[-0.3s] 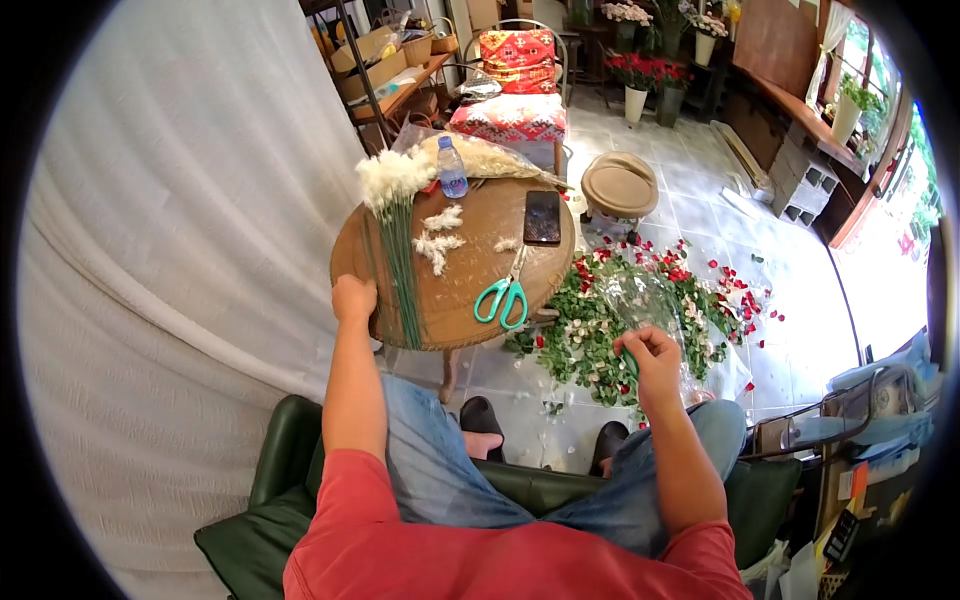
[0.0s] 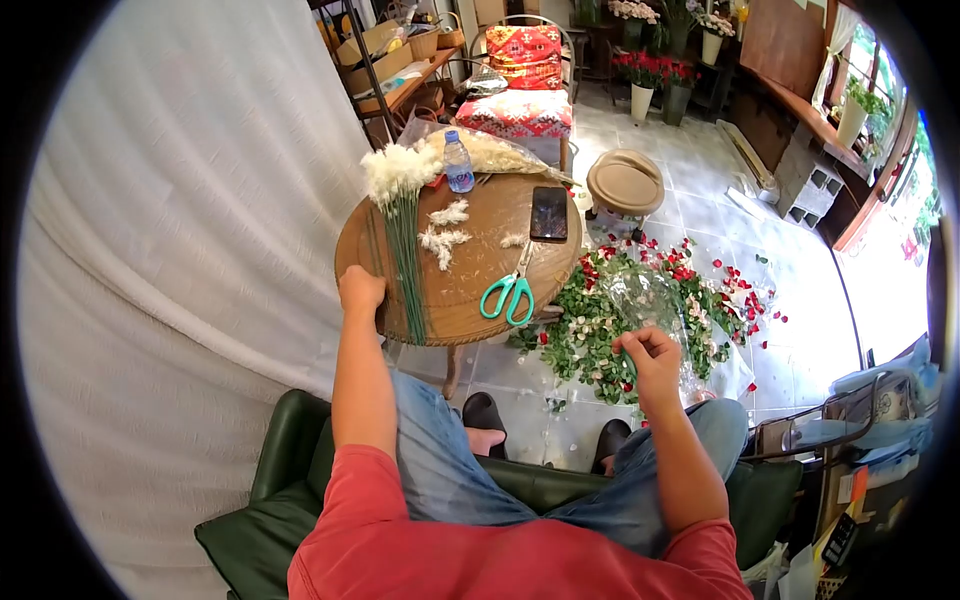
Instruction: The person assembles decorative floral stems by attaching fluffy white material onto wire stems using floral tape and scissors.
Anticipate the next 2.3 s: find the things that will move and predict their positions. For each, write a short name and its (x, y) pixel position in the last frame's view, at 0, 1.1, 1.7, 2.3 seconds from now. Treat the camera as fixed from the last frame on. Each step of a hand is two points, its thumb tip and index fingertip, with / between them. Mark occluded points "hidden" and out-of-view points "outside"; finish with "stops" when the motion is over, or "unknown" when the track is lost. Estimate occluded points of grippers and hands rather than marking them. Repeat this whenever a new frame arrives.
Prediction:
thin green wire stem: hidden (588, 386) (591, 367) (600, 369)
fluffy white tuft: (442, 244) (442, 244) (447, 241) (454, 228)
left hand: (380, 280)/(365, 281) (516, 285)/(509, 282) (441, 227)/(441, 228) (445, 231)/(445, 231)
right hand: (626, 335)/(623, 343) (604, 347)/(610, 352) (592, 350)/(599, 356) (598, 352)/(606, 357)

